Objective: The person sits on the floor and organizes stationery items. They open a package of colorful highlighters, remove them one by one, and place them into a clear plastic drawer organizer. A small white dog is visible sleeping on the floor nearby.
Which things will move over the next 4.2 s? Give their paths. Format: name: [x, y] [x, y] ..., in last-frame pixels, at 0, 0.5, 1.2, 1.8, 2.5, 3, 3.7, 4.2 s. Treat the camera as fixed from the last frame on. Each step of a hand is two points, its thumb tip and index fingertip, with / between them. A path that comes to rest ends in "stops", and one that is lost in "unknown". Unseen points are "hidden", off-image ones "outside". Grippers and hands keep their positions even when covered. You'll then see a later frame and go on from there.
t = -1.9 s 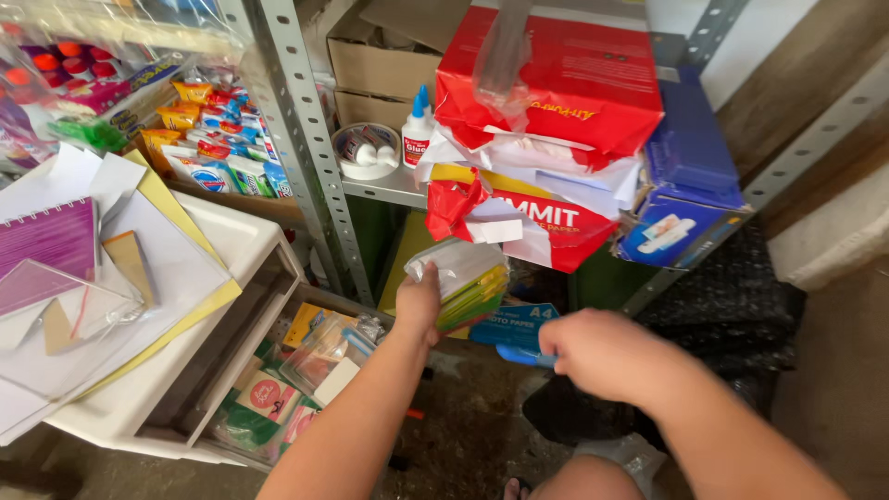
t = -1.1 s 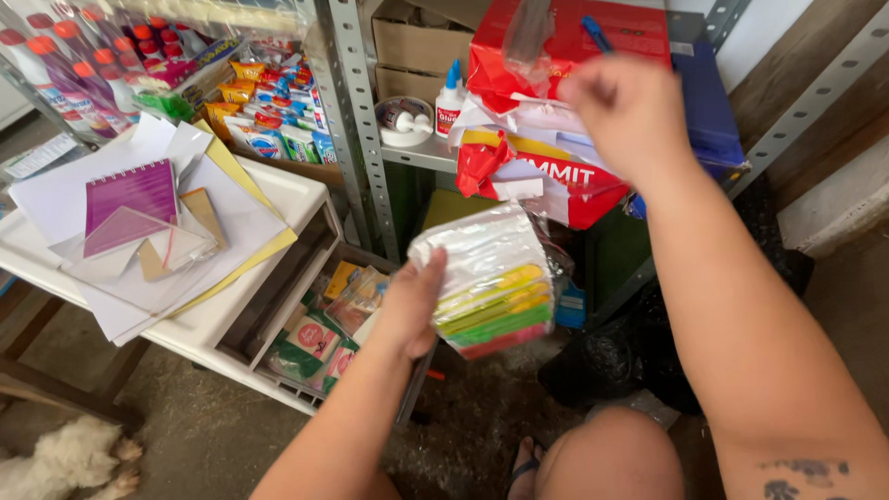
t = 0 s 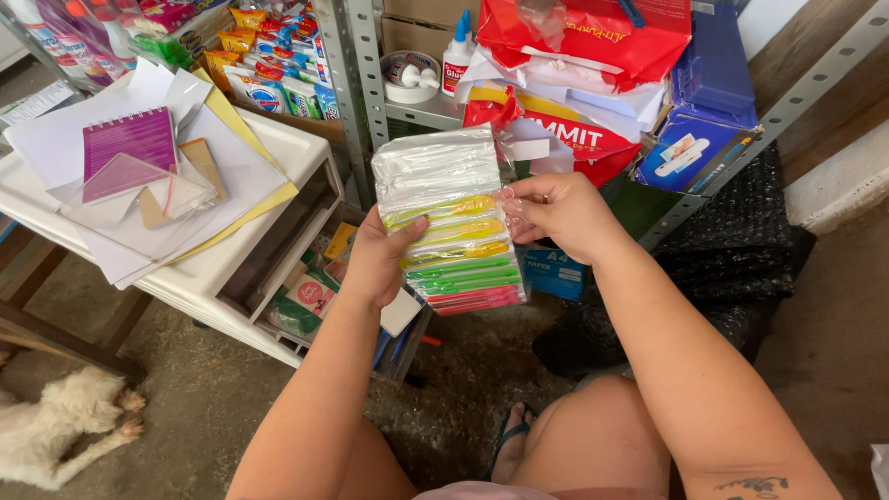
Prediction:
clear plastic pen package: [451, 222] [447, 214] [453, 223] [445, 270] [453, 291] [468, 277] [471, 244] [473, 258]
yellow pen: [444, 210] [444, 202] [436, 203] [451, 234] [457, 253] [458, 246] [477, 246] [471, 241]
yellow pen: [453, 232] [453, 223] [446, 224] [452, 243] [458, 264] hidden hidden [472, 256]
yellow pen: [458, 253] [457, 245] [454, 244] [457, 260] [461, 276] hidden hidden [476, 272]
green pen: [460, 267] [458, 259] [457, 258] hidden hidden hidden hidden [477, 285]
green pen: [465, 278] [464, 271] [465, 269] hidden hidden hidden hidden [482, 297]
green pen: [469, 286] [468, 281] [473, 281] hidden hidden hidden hidden [486, 309]
pink pen: [472, 294] [471, 291] [479, 291] hidden hidden hidden hidden [488, 319]
pink pen: [475, 301] [473, 300] [485, 301] hidden hidden hidden hidden [491, 331]
left hand: [429, 218]/[411, 201] [414, 193]/[408, 190] [412, 210]/[363, 201] [432, 228]/[442, 234] [426, 248]/[443, 253] [440, 243]/[455, 251] [476, 247]/[474, 255] [434, 229]/[437, 227]
right hand: [509, 206]/[502, 195] [501, 203]/[496, 186] [478, 206]/[481, 192] [461, 245]/[450, 224] [484, 259]/[471, 240] [455, 262]/[459, 239] [480, 255]/[479, 238] [503, 250]/[502, 226]

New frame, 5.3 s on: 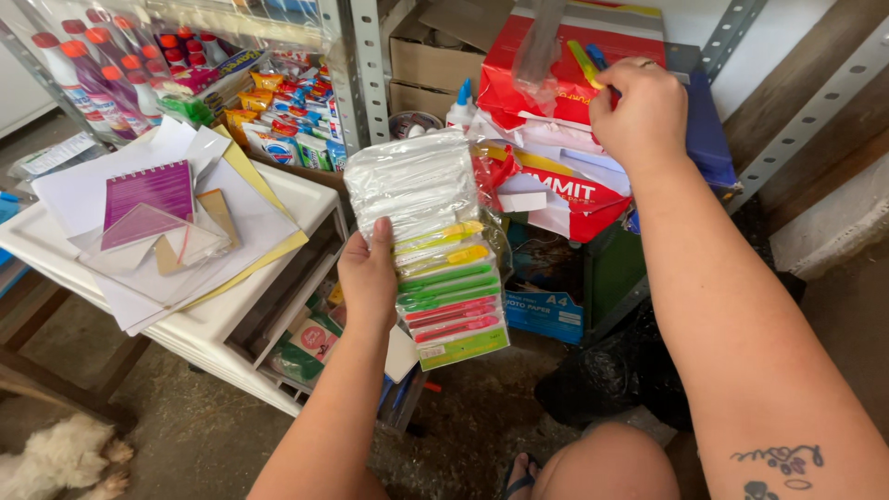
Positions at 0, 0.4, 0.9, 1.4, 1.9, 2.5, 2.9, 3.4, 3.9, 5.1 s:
clear plastic pen package: [431, 250] [437, 238] [440, 246] [426, 238] [437, 241] [439, 238] [444, 245] [424, 238] [430, 244] [454, 239]
yellow pen: [439, 236] [443, 230] [444, 238] [552, 181] [585, 36] [566, 73] stops
yellow pen: [444, 260] [446, 254] [448, 261] [440, 253] [447, 256] [452, 255] [452, 263] [506, 237] hidden hidden
green pen: [449, 299] [452, 295] [448, 301] [439, 297] [449, 297] [453, 295] [453, 303] [445, 298] [452, 300] [471, 302]
pink pen: [450, 308] [451, 307] [445, 312] [438, 309] [447, 308] [450, 307] [449, 313] [444, 309] [450, 310] [475, 318]
pink pen: [453, 321] [453, 319] [444, 325] [439, 322] [447, 321] [451, 320] [449, 323] [444, 321] [450, 322] [480, 333]
left hand: [382, 221]/[395, 229] [387, 204]/[395, 218] [391, 207]/[398, 223] [380, 205]/[386, 234] [390, 208]/[393, 239] [392, 212]/[399, 228] [393, 215]/[399, 237] [371, 216]/[382, 238] [381, 218]/[379, 257] [407, 244]/[410, 247]
right hand: [606, 93]/[599, 77] [533, 206]/[513, 197] [484, 233]/[482, 219] [613, 180]/[610, 157] [614, 45]/[608, 34] [529, 195]/[520, 188] [498, 260]/[494, 248] [557, 228]/[554, 216] [659, 37]/[672, 43] [490, 260]/[506, 252]

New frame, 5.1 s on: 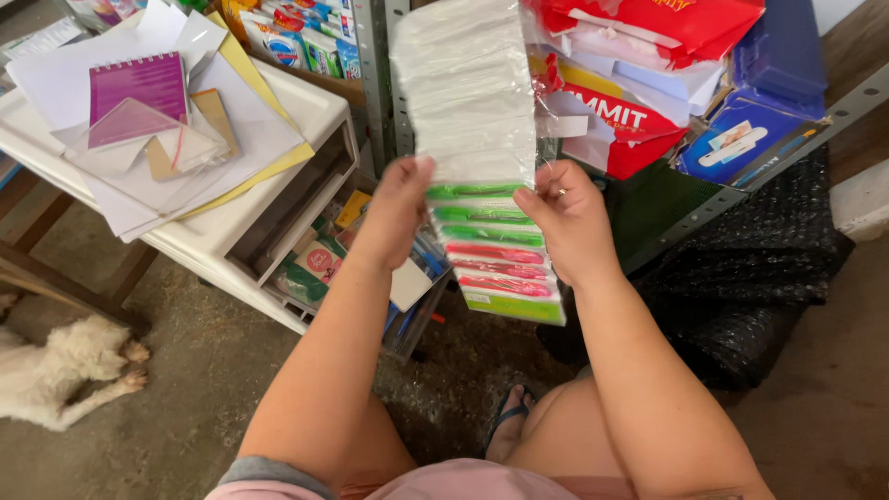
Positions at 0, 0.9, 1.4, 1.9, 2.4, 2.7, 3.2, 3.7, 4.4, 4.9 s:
clear plastic pen package: [479, 164] [480, 203] [469, 193] [484, 190] [487, 196] [462, 198] [466, 196] [462, 193] stops
green pen: [475, 192] [478, 241] [471, 228] [481, 233] [475, 240] [540, 236] outside outside stops
green pen: [483, 215] [487, 263] [479, 253] [483, 256] [478, 260] [461, 258] [465, 253] [459, 252] [460, 245] [464, 243]
green pen: [492, 236] [487, 284] [480, 273] [484, 276] [478, 278] [463, 276] [469, 274] [464, 271] [464, 264] [470, 261]
pink pen: [495, 253] [483, 299] [476, 288] [480, 291] [476, 290] [464, 290] [470, 286] [466, 284] [465, 278] [471, 273]
pink pen: [499, 269] [482, 307] [475, 299] [478, 299] [476, 300] [466, 300] [473, 295] [470, 292] [468, 287] [473, 283]
left hand: [427, 165]/[429, 170] [436, 235]/[436, 239] [430, 229]/[425, 233] [427, 228]/[436, 238] [414, 230]/[431, 239] [398, 212]/[419, 219] [400, 220]/[426, 226] [395, 218]/[417, 211] [392, 217]/[406, 225] [398, 217]/[412, 232]
right hand: [518, 190]/[538, 182] [549, 229]/[546, 234] [560, 219]/[537, 228] [531, 236]/[534, 229] [517, 248]/[523, 240] [600, 242]/[597, 238] outside outside [520, 253]/[516, 237] [511, 245]/[513, 235]

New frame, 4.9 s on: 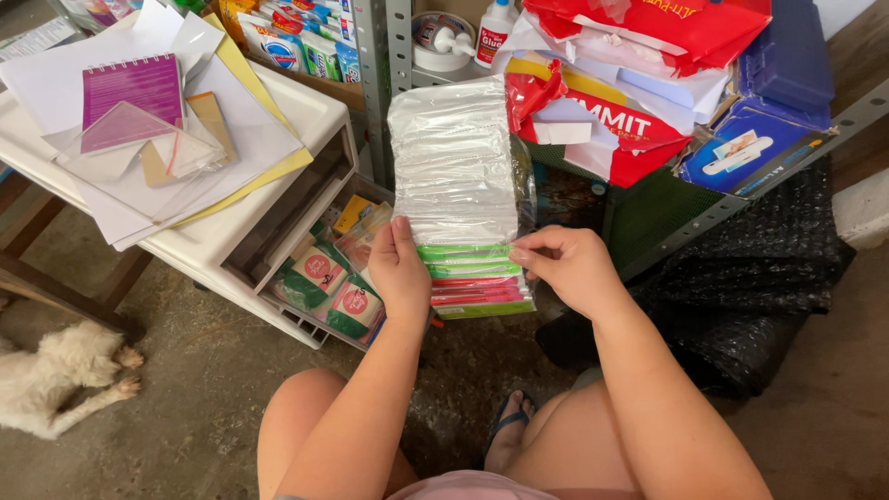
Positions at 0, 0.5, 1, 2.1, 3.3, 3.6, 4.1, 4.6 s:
clear plastic pen package: [461, 201] [458, 215] [469, 216] [477, 238] [473, 250] [477, 252] [462, 238] [465, 233]
green pen: [467, 253] [680, 156] outside hidden hidden hidden outside outside
green pen: [472, 271] [466, 263] [473, 264] [478, 239] [472, 236] [474, 237] [723, 100] outside
pink pen: [474, 283] [469, 278] [475, 278] [486, 260] [479, 258] [485, 261] [467, 255] [471, 251]
pink pen: [475, 293] [473, 289] [478, 289] [488, 283] [480, 280] [485, 280] [471, 271] [473, 267]
left hand: [400, 226]/[414, 241] [385, 222]/[411, 230] [399, 217]/[423, 235] [469, 244]/[445, 215] [460, 236]/[445, 223] [462, 235]/[449, 223] [429, 231]/[425, 219] [436, 229]/[430, 221]
right hand: [514, 255]/[516, 245] [766, 192]/[775, 176] outside [530, 245]/[545, 225] [529, 238]/[532, 229] [529, 235]/[532, 227] [818, 115]/[843, 118] outside

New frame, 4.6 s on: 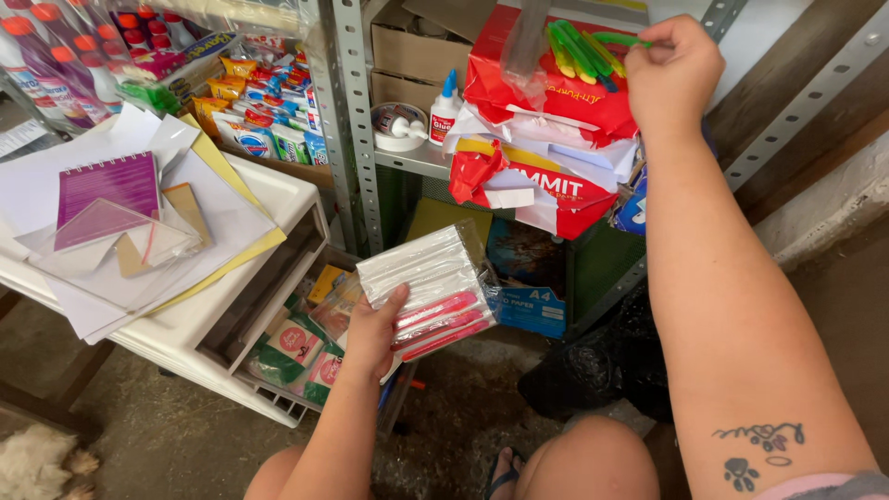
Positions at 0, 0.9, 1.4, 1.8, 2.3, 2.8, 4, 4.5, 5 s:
green pen: [621, 40] [598, 84] stops
pink pen: [436, 307] [432, 295] [435, 298] [430, 296] [436, 282] [445, 281] [577, 43] [600, 68] [600, 68]
pink pen: [440, 322] [439, 315] [438, 319] [436, 315] [441, 305] [443, 306] [436, 308] [434, 305] [437, 289]
left hand: [402, 289]/[396, 282] [396, 270]/[385, 268] [406, 271]/[395, 270] [395, 274]/[382, 274] [419, 287]/[383, 270] [433, 297]/[394, 269] [415, 292]/[391, 269] [417, 288]/[383, 267] [420, 296]/[407, 274]
right hand: [644, 46]/[643, 40] [502, 279]/[491, 272] [484, 288]/[479, 283] [472, 288]/[471, 276] [472, 276]/[466, 262] [483, 278]/[480, 265] [609, 64]/[602, 40] [484, 284]/[478, 258] [466, 265]/[482, 249]

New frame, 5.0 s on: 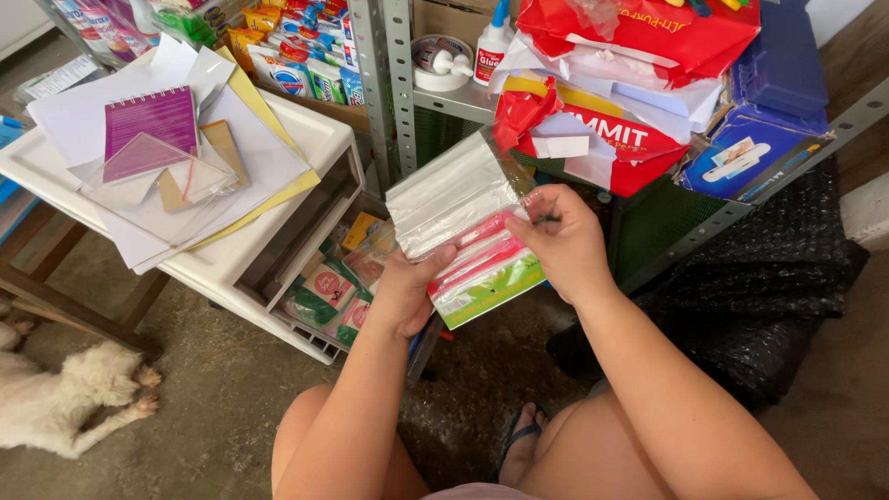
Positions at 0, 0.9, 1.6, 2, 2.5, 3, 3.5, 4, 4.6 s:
clear plastic pen package: [467, 226] [447, 221] [450, 230] [462, 245] [442, 222] [448, 219] [457, 217] stops
pink pen: [476, 242] [471, 245] [477, 241] [484, 251] outside outside outside stops
left hand: [459, 248]/[446, 223] [460, 247]/[435, 223] [457, 246]/[431, 230] [470, 256]/[444, 234] [441, 248]/[422, 223] [451, 240]/[437, 221] [458, 229]/[435, 214] [465, 242]/[438, 218] [474, 267]/[449, 225]
right hand: [510, 217]/[529, 201] [511, 231]/[508, 220] [511, 234]/[508, 219] [516, 244]/[512, 234] outside outside [542, 223]/[533, 212] [542, 236]/[529, 234] [524, 241]/[522, 228]

